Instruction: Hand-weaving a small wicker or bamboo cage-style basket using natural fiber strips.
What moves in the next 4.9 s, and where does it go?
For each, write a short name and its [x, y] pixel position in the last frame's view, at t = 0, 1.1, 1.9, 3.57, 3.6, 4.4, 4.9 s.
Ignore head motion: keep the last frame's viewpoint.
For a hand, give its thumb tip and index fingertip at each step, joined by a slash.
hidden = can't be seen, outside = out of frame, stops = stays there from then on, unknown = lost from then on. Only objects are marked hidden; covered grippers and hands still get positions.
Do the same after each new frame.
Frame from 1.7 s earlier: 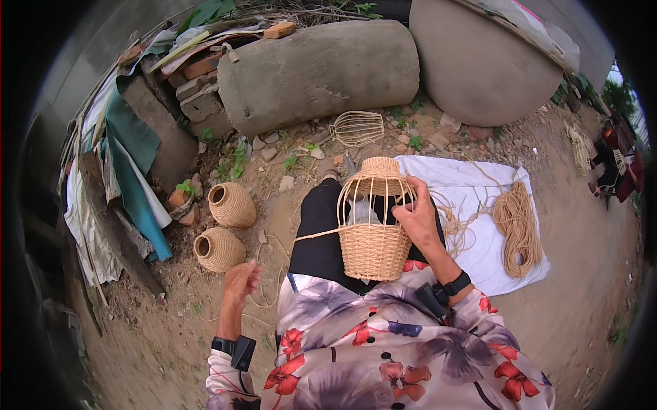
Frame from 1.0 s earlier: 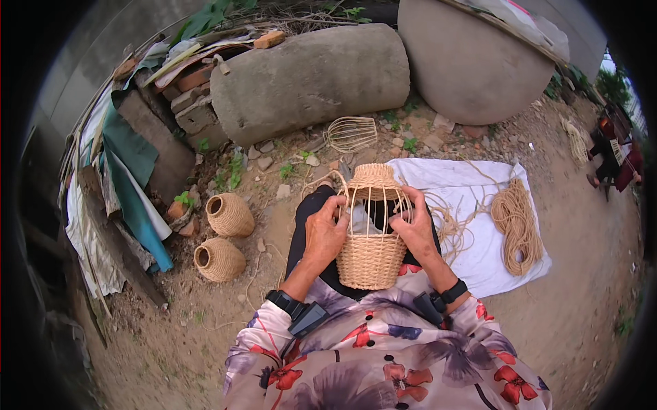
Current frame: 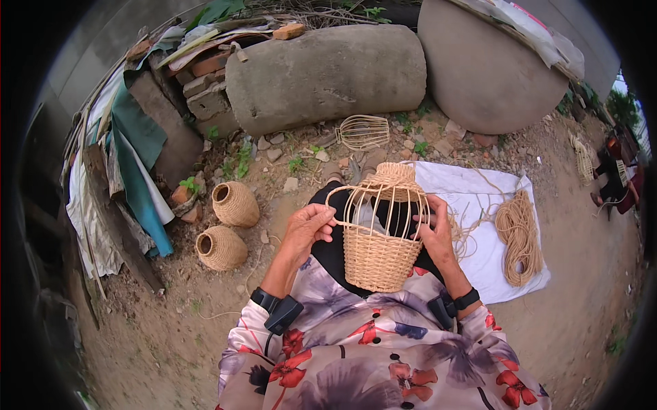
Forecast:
tan fiber weaving strand: [333, 197] [339, 205] [287, 246] [341, 206] [340, 203] [373, 206] [347, 215]
left hand: [331, 210]/[332, 214] [326, 208]/[328, 195] [231, 255]/[229, 259] [327, 216]/[328, 216] [329, 213]/[331, 214] [360, 210]/[367, 200] [317, 217]/[322, 203]
right hand: [420, 226]/[425, 198] [392, 214]/[405, 185] [411, 221]/[420, 196] [420, 232]/[423, 209] [420, 232]/[423, 209] [409, 223]/[418, 202] [392, 215]/[403, 190]

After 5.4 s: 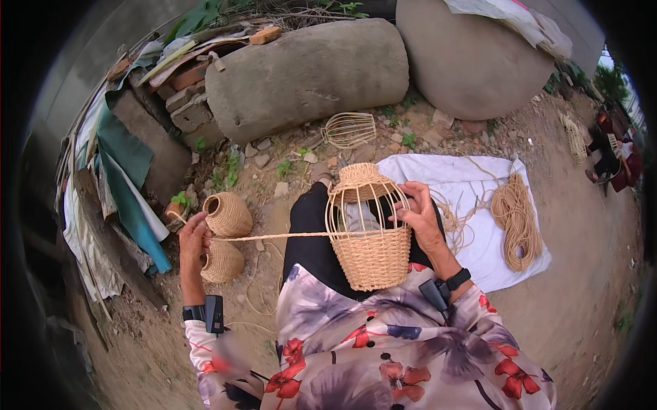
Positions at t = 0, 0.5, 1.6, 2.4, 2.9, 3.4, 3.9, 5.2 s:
partly woven wicker basket: [369, 231] [362, 229] [346, 235] [366, 232] stops
tan fiber weaving strand: [269, 237] [299, 227] hidden hidden [302, 223] stops
long tan fiber strand: hidden hidden [435, 239] [500, 171] [422, 162] [330, 176] [303, 242] [294, 234]
left hand: [204, 225]/[202, 213] [340, 246]/[342, 234] [305, 239]/[302, 231] [332, 217]/[331, 204] [414, 207]/[406, 174] [237, 165]/[248, 175] [103, 263]/[104, 257] [153, 253]/[151, 257]
right hand: [400, 211]/[407, 185] [391, 222]/[401, 195] [425, 258]/[430, 251] [518, 186]/[507, 189] [440, 174]/[431, 174] [419, 237]/[414, 236] [460, 208]/[458, 210] [435, 215]/[434, 218]

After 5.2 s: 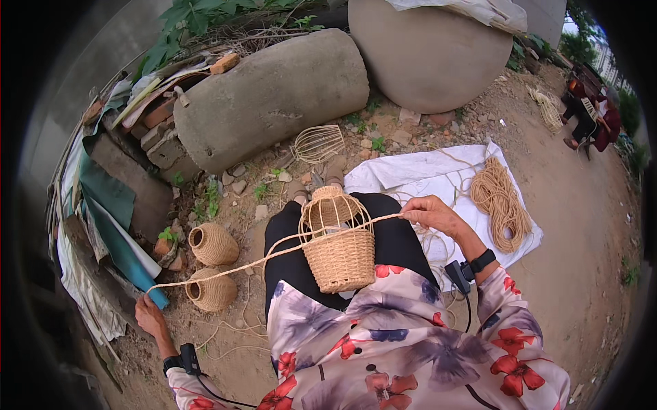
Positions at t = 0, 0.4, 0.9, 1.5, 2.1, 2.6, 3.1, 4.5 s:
tan fiber weaving strand: [277, 243] [277, 243] [277, 243] [277, 243] [276, 260] [277, 253] [271, 246] [281, 230]
long tan fiber strand: [269, 257] [266, 256] [274, 278] [317, 266] [303, 249] [300, 228] [301, 221] [318, 209]
left hand: [146, 294]/[145, 298] [248, 261]/[243, 248] [323, 276]/[322, 267] [309, 280]/[307, 280] [295, 269]/[290, 272] [303, 244]/[307, 241] [302, 235]/[298, 226] [322, 232]/[320, 224]
right hand: [403, 216]/[403, 219] [377, 249]/[381, 245] [348, 268]/[349, 263] [326, 212]/[323, 205] [364, 201]/[364, 200] [321, 225]/[316, 222] [316, 227]/[320, 223] [337, 222]/[337, 221]

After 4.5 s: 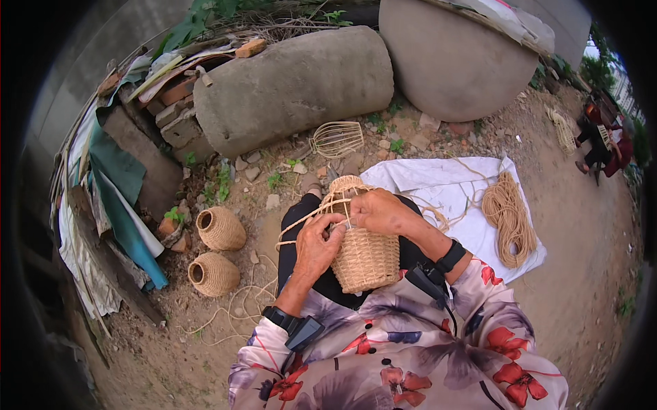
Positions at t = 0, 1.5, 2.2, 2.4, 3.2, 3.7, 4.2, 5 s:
tan fiber weaving strand: [300, 221] [312, 207] [314, 206] [321, 202] [329, 191] [327, 194] [318, 197] [334, 174]
long tan fiber strand: [339, 205] [368, 199] [368, 211] [371, 211] [366, 205] [347, 211] [362, 211] [306, 235]
left hand: [341, 228]/[339, 220] [356, 217]/[350, 213] [348, 228]/[346, 217] [366, 230]/[366, 222] [351, 228]/[347, 224] [329, 216]/[326, 212] [334, 219]/[339, 214] [379, 226]/[388, 215]
right hand: [358, 219]/[357, 219] [367, 216]/[362, 213] [379, 229]/[386, 235] [375, 228]/[376, 234] [369, 229]/[357, 225] [348, 234]/[351, 236] [367, 238]/[374, 240] [387, 219]/[390, 228]

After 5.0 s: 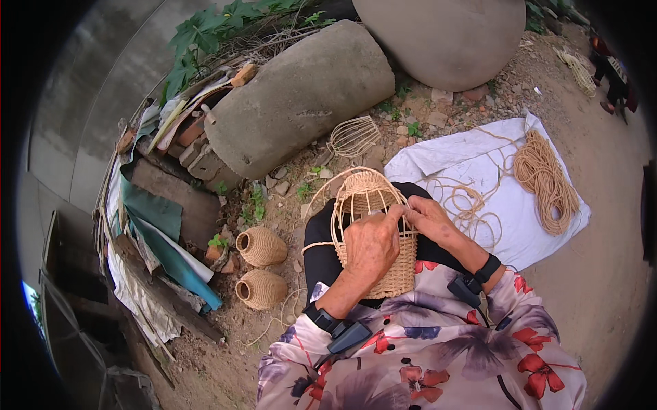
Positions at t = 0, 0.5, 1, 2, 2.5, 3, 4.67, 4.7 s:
tan fiber weaving strand: [326, 184] [400, 199] hidden hidden hidden hidden hidden hidden
long tan fiber strand: [316, 245] [339, 243] [342, 242] [367, 227] [345, 229] [375, 223] [364, 226] [364, 226]
left hand: [387, 223]/[393, 210] [339, 249]/[342, 241] [337, 246]/[338, 241] [353, 213]/[354, 205] [339, 218]/[334, 216] [357, 221]/[358, 216] [361, 237]/[358, 234] [359, 235]/[357, 231]
right hand: [401, 212]/[407, 219] [410, 211]/[409, 218] [411, 231]/[417, 229] [395, 229]/[399, 224] [400, 221]/[405, 216] [392, 220]/[394, 217] [376, 230]/[374, 227] [376, 230]/[374, 227]

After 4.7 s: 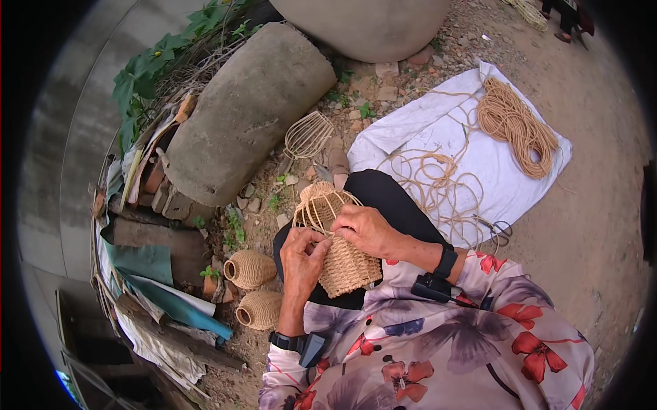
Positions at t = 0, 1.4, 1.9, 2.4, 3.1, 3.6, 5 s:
long tan fiber strand: [324, 233] [324, 240] [324, 236] [331, 233] [310, 247] [294, 257] [295, 240]
left hand: [323, 242]/[320, 239] [315, 244]/[321, 241] [318, 239]/[319, 235] [322, 237]/[323, 234] [308, 254]/[308, 248] [290, 274]/[287, 262] [300, 259]/[298, 255]
right hand: [339, 233]/[337, 230] [335, 212]/[324, 194] [342, 219]/[337, 211] [348, 231]/[351, 232] [358, 226]/[364, 228] [376, 218]/[381, 218] [381, 218]/[383, 218]

